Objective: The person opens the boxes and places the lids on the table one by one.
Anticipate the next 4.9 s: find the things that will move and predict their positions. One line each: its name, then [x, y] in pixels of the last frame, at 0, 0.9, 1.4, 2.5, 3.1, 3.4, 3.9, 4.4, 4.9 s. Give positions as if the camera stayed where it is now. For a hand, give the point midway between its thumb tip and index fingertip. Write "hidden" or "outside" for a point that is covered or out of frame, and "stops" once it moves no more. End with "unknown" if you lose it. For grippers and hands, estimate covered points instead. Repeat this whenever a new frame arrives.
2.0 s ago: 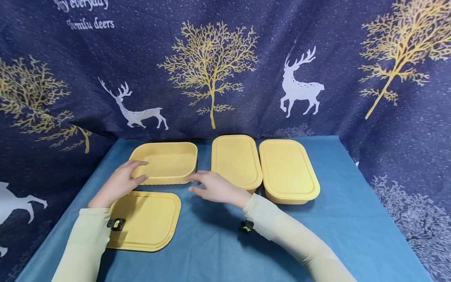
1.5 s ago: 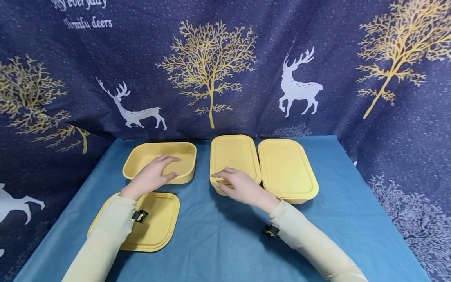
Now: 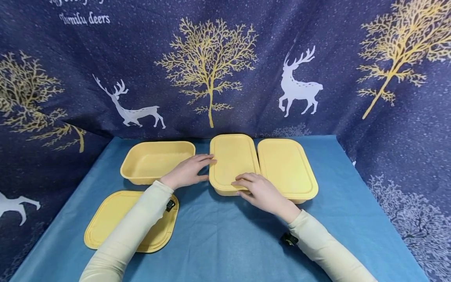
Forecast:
left hand: [212, 170] [214, 172] [221, 175] [221, 165] stops
right hand: [234, 190] [244, 187] [256, 183] [234, 189] [238, 188] [242, 187] [244, 186] [243, 186] [251, 183]

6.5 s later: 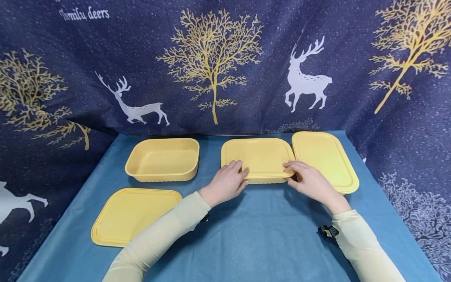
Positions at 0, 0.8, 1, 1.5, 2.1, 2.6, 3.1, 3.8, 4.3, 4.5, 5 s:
yellow plastic box: [257, 164] [255, 165] [254, 165] [254, 165] [252, 166] stops
yellow plastic lid: [257, 157] [255, 158] [254, 158] [254, 158] [252, 159] stops
left hand: [249, 177] [242, 174] [242, 174] [242, 174] [240, 174] [235, 176] [235, 177] [214, 168] [215, 174] [216, 172] [222, 175]
right hand: [285, 177] [277, 179] [277, 179] [278, 179] [274, 177] stops

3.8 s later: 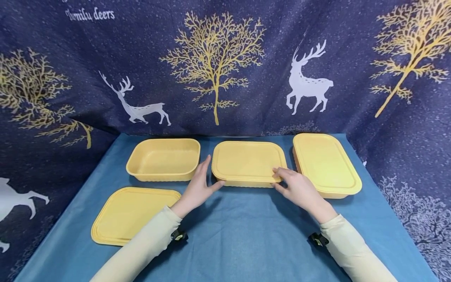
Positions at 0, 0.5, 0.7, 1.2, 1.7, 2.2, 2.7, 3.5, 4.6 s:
left hand: [215, 169] [216, 174] [217, 173] [223, 176] stops
right hand: [272, 179] [272, 178] [272, 179] [272, 178] [267, 179] [265, 175] [265, 176] [265, 176] [265, 172]

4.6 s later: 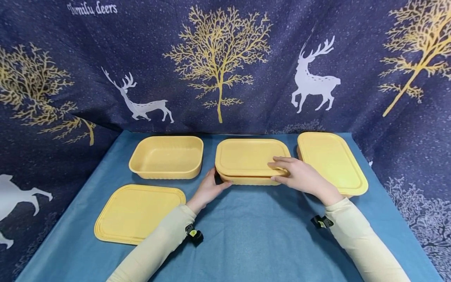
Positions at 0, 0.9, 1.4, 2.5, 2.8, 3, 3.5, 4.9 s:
yellow plastic lid: [253, 157] [254, 155] [253, 153] [253, 152] [253, 151] [253, 152] [253, 150] [252, 146]
right hand: [270, 172] [272, 167] [273, 164] [272, 162] [272, 162] [272, 163] [270, 162] [267, 161]

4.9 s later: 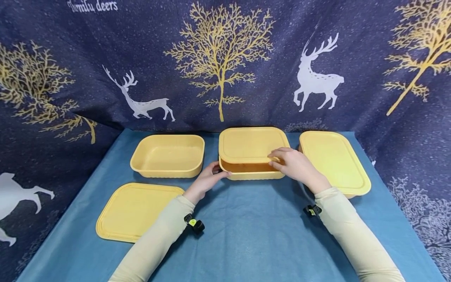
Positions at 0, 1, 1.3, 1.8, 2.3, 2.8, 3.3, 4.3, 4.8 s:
yellow plastic box: [254, 164] [262, 171] stops
yellow plastic lid: [254, 145] [255, 144] [254, 145] [254, 145] [254, 145] [254, 146] [253, 143] [253, 135] [253, 137]
left hand: [226, 167] [228, 157] [231, 156] [229, 156] [231, 158] [230, 156] [227, 151] [223, 140] [222, 141]
right hand: [269, 160] [275, 157] [275, 158] [275, 157] [276, 158] [275, 158] [278, 153] [280, 143] [280, 143]

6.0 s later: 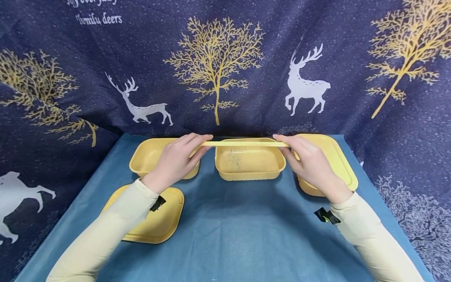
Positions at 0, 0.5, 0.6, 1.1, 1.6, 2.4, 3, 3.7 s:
yellow plastic lid: [245, 143] [243, 151] [242, 155] [243, 169] [244, 186] [243, 199] [242, 204] [240, 209]
left hand: [210, 143] [205, 144] [204, 145] [205, 154] [210, 167] [211, 180] [211, 184] [211, 186]
right hand: [277, 143] [278, 144] [279, 145] [279, 153] [278, 166] [272, 178] [270, 182] [267, 185]

